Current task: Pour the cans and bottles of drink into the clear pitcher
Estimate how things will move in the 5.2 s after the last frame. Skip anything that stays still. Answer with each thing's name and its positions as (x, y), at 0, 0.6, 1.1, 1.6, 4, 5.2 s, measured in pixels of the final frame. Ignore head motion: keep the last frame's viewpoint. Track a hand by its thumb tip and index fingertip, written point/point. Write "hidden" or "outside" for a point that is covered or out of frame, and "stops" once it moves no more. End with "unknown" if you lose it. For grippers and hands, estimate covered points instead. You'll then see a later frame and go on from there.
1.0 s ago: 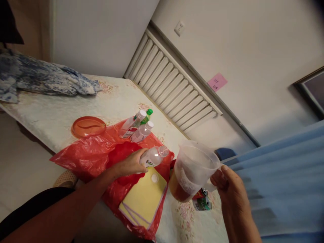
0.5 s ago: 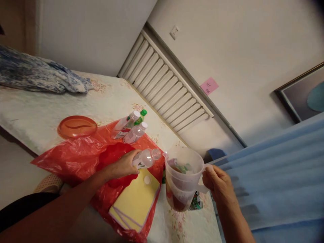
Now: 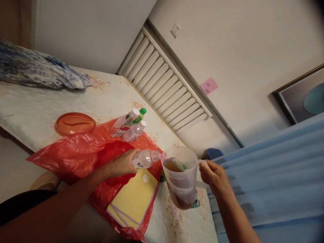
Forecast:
clear plastic pitcher: (181, 178) (182, 176) (183, 176) (183, 176) hidden (142, 146)
clear bottle with white and yellow label: (143, 159) (143, 160) (143, 161) (143, 161) (140, 156) (119, 132)

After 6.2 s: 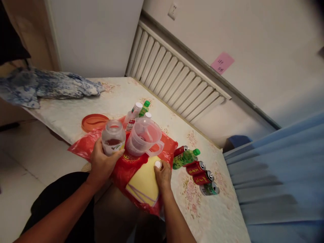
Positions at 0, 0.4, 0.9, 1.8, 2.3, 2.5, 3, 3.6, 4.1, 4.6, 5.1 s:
clear bottle with white and yellow label: (113, 138) (145, 179) (171, 205) (174, 215) (175, 218) (175, 219) (176, 214) (184, 208) (191, 206) (200, 189) (195, 171)
white bottle cap: (158, 165) (169, 173) (204, 207) (209, 226) (210, 227) (208, 224) (216, 231) (201, 199) (207, 199) (217, 184) (207, 166)
left hand: (123, 148)/(111, 138) (147, 189)/(139, 168) (165, 215)/(162, 189) (163, 224)/(166, 198) (163, 225)/(167, 200) (163, 226)/(168, 201) (167, 222)/(169, 198) (178, 221)/(174, 191) (186, 219)/(184, 191) (162, 177)/(162, 169) (158, 174)/(158, 169)
right hand: (157, 166)/(158, 163) (167, 175)/(168, 167) (197, 209)/(195, 192) (196, 218)/(192, 204) (195, 217)/(192, 205) (190, 212)/(194, 212) (200, 220)/(198, 199) (182, 225)/(185, 193) (183, 217)/(184, 196) (196, 192)/(198, 182) (191, 172)/(194, 168)

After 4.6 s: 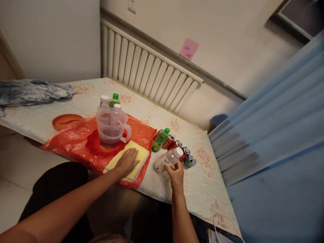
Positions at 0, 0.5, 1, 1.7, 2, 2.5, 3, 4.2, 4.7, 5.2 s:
clear bottle with white and yellow label: (168, 161) (168, 149) stops
white bottle cap: (178, 153) (176, 142) (175, 143) (175, 140) stops
right hand: (166, 164)/(170, 157) (165, 152)/(170, 148) (164, 154)/(169, 151) (163, 156)/(166, 155) (163, 155)/(166, 154) (163, 155)/(166, 154) (164, 156)/(166, 154) stops

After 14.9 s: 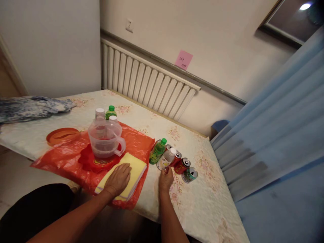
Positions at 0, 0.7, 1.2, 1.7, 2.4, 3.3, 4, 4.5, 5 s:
small clear bottle with white cap: (112, 126) (112, 126) (112, 126) (112, 126) (112, 126) (112, 126) (111, 127) (118, 127) (142, 141)
left hand: (129, 173)/(132, 169) (129, 173)/(132, 169) (129, 173)/(132, 169) (129, 173)/(132, 169) (129, 173)/(132, 170) (130, 176)/(131, 174) (127, 178)/(130, 177) (127, 177)/(131, 176) (132, 175)/(132, 159)
right hand: (164, 170)/(166, 166) (164, 170)/(166, 166) (164, 169)/(166, 166) (161, 166)/(165, 166) (162, 169)/(166, 167) (140, 156)/(142, 152) (106, 121)/(111, 117) (118, 120)/(120, 118) (143, 135)/(145, 132)

